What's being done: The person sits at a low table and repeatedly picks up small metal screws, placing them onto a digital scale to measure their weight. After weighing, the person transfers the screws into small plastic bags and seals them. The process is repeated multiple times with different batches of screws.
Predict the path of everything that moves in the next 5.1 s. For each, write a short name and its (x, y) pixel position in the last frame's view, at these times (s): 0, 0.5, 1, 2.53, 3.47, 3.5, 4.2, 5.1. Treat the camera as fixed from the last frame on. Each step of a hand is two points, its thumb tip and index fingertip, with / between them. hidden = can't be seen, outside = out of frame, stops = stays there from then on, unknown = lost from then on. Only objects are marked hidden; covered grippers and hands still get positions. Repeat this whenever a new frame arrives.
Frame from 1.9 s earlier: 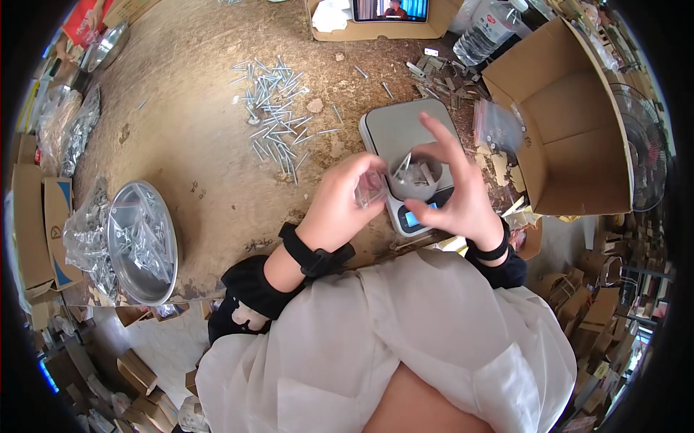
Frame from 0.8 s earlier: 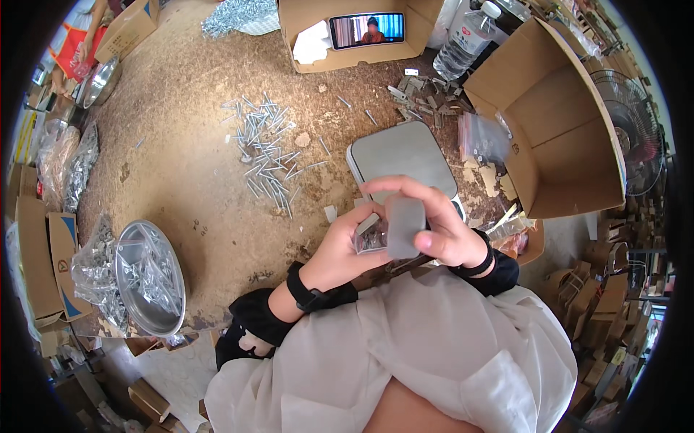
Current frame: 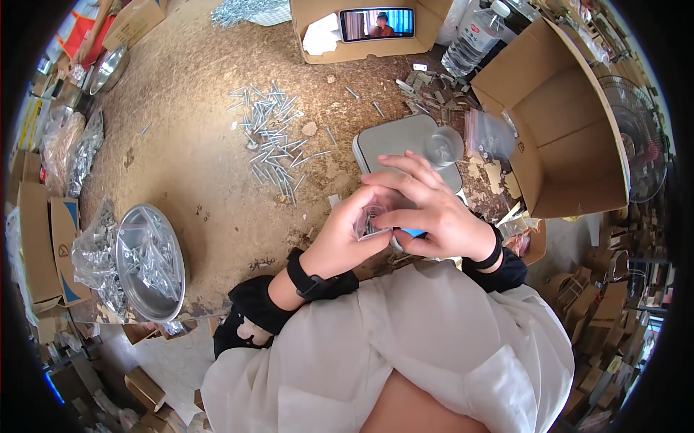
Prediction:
small translucent plastic cup: (444, 146) (444, 146) (444, 146) (444, 146) (445, 150) (444, 150) hidden (279, 149)
small clear zip bag: (373, 221) (376, 224) (371, 236) (369, 230) (157, 239) (157, 239) hidden hidden
left hand: (394, 234)/(398, 202) (359, 220)/(355, 215) (363, 235)/(361, 231) (366, 239)/(374, 210) (176, 219)/(159, 199) (189, 216)/(175, 193) (290, 181)/(272, 157) (275, 155)/(267, 128)
right hand: (399, 233)/(384, 221) (393, 235)/(399, 229) (377, 242)/(378, 231) (385, 253)/(400, 244) (437, 180)/(438, 124) (438, 179)/(438, 125) (326, 145)/(301, 117) (289, 180)/(262, 148)

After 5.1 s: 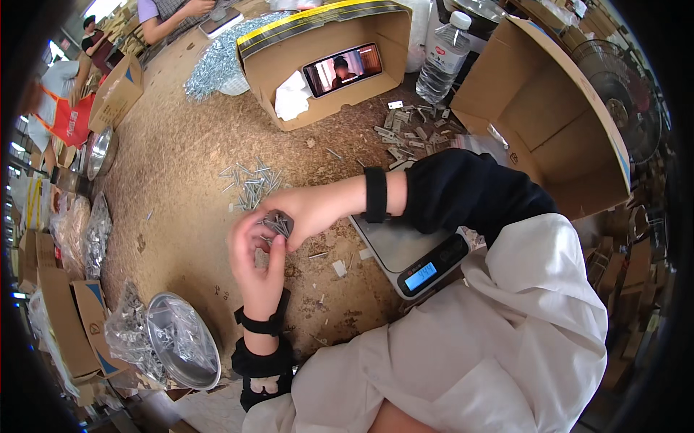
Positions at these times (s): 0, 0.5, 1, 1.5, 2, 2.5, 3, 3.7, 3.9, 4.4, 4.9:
small translucent plastic cup: (278, 224) (387, 227) stops
small clear zip bag: hidden hidden (472, 153) (472, 156) (443, 150) (438, 153) (440, 157) (439, 165) stops
batch of silver screws: (275, 225) (377, 225) (392, 225) stops
left hand: (275, 235)/(261, 213) (279, 239)/(266, 223) (286, 254)/(275, 242) (282, 247)/(277, 235) (280, 252)/(270, 251) (273, 245)/(264, 238) (343, 245)/(335, 235) (332, 254)/(330, 248) (317, 252)/(315, 248) (314, 255)/(307, 236) (282, 224)/(262, 211)
right hand: (293, 253)/(262, 225) (394, 250)/(359, 210) (468, 157)/(479, 160) (476, 140)/(482, 148) (439, 128)/(447, 140) (437, 134)/(444, 138) (436, 138)/(445, 141) (436, 145)/(442, 145) (435, 145)/(443, 145) (435, 147)/(441, 147) (431, 153)/(438, 153)

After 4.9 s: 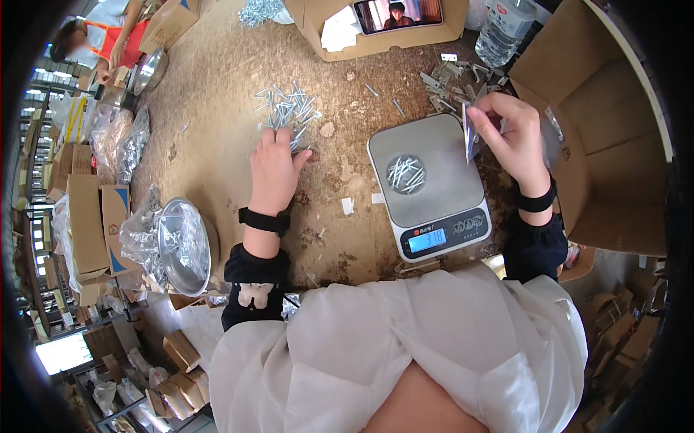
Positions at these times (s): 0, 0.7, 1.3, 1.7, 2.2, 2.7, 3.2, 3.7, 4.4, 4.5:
small clear zip bag: (473, 130) (471, 131) (470, 132) (472, 132) (472, 130) (473, 133) (474, 133) (401, 223) (387, 203) (376, 199)
left hand: (307, 151)/(289, 136) (297, 162)/(297, 149) (359, 151)/(359, 139) (381, 150)/(388, 144) (280, 126)/(282, 115) (402, 175)/(397, 162) (392, 164)/(383, 155) (405, 249)/(395, 212) (367, 225)/(356, 225) (364, 226)/(353, 225)
right hand: (470, 110)/(479, 114) (469, 113)/(481, 118) (468, 111)/(481, 116) (471, 111)/(481, 113) (469, 110)/(478, 111) (469, 111)/(478, 113) (471, 112)/(478, 115) (404, 197)/(434, 203) (406, 135)/(392, 92) (412, 104)/(399, 66)

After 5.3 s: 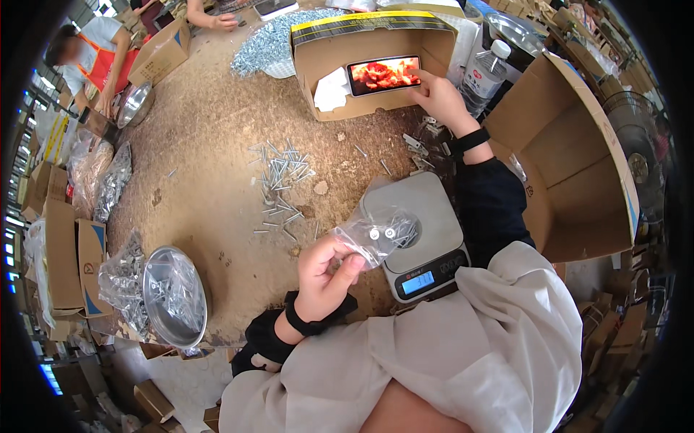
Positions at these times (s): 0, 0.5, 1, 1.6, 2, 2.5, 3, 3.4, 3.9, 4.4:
small translucent plastic cup: (402, 229) (402, 229) (402, 229) (402, 229) (402, 229) (402, 229) (402, 229) (395, 271) (381, 280) (405, 271)
small clear zip bag: (371, 236) (363, 279) (326, 258) (308, 232) (310, 239) (318, 237) (334, 242) (360, 263) (365, 272) (371, 281)
batch of silver screws: (401, 231) (401, 231) (401, 231) (401, 231) (401, 231) (401, 231) (401, 231) (391, 270) (380, 278) (372, 285)
left hand: (358, 258)/(358, 254) (339, 270)/(354, 264) (298, 234)/(304, 237) (341, 236)/(318, 199) (324, 254)/(321, 200) (353, 240)/(331, 218) (365, 243)/(348, 226) (380, 278)/(376, 248) (396, 311)/(400, 251) (397, 301)/(396, 270)
right hand: (409, 91)/(411, 76) (361, 274)/(350, 259) (355, 262)/(342, 245) (395, 93)/(395, 75) (406, 90)/(410, 68) (445, 135)/(428, 108) (419, 248)/(410, 179) (390, 287)/(373, 216) (370, 311)/(360, 230) (410, 287)/(380, 221)

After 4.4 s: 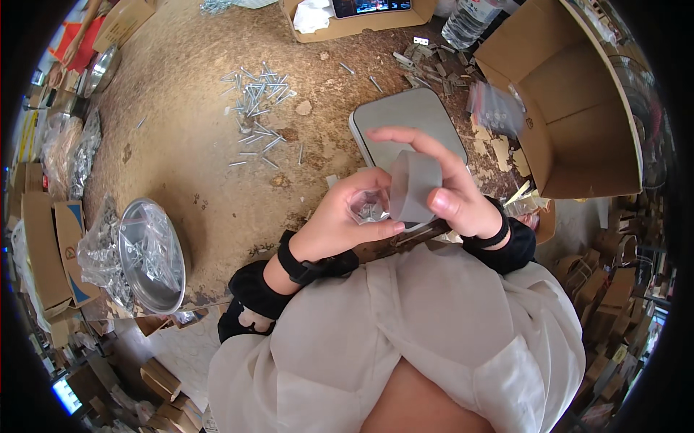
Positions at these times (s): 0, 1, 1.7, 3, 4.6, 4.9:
small translucent plastic cup: (415, 186) (411, 148) stops
small flat metal plates: hidden (450, 77) (455, 86) (457, 83) (448, 91) (364, 213)
left hand: (401, 229)/(397, 193) (397, 234)/(385, 220) (395, 231)/(385, 218) (397, 227)/(388, 214) (397, 226)/(392, 207) (402, 226)/(396, 183)
right hand: (429, 200)/(379, 131) (463, 86)/(453, 73) (461, 90)/(459, 80) (462, 84)/(453, 73) (454, 98)/(452, 89) (396, 212)/(368, 198)

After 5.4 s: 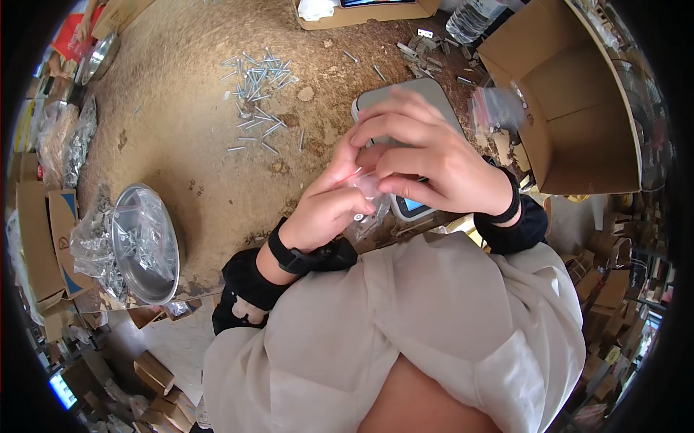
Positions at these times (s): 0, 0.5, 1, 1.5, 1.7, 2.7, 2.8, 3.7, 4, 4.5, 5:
small translucent plastic cup: (415, 134) (415, 134) (415, 134) (415, 134) (415, 134) hidden hidden (275, 95) (294, 75) (407, 130) (415, 128)
small clear zip bag: (367, 202) (372, 183) (384, 195) (278, 192) (151, 233) hidden hidden hidden hidden hidden hidden
batch of silver screws: (367, 221) (375, 191) (398, 193) (283, 200) (161, 230) hidden hidden hidden hidden hidden hidden
batch of silver screws: hidden hidden hidden hidden hidden (259, 116) (259, 116) (265, 94) (281, 80) (394, 132) (413, 129)
left hand: (371, 200)/(373, 116) (343, 163)/(338, 163) (368, 183)/(360, 183) (234, 198)/(236, 195) (112, 258)/(117, 239) (260, 163)/(228, 131) (266, 157)/(233, 123) (259, 104)/(260, 91) (252, 85)/(266, 74) (250, 112)/(234, 90) (250, 117)/(241, 101)
right hand: (381, 191)/(382, 171) (393, 178)/(382, 159) (376, 198)/(387, 187) (409, 193)/(427, 193) (436, 154)/(439, 142) (308, 157)/(286, 116) (295, 130)/(275, 94) (269, 123)/(249, 76) (286, 106)/(264, 59) (417, 155)/(389, 87) (489, 21)/outside

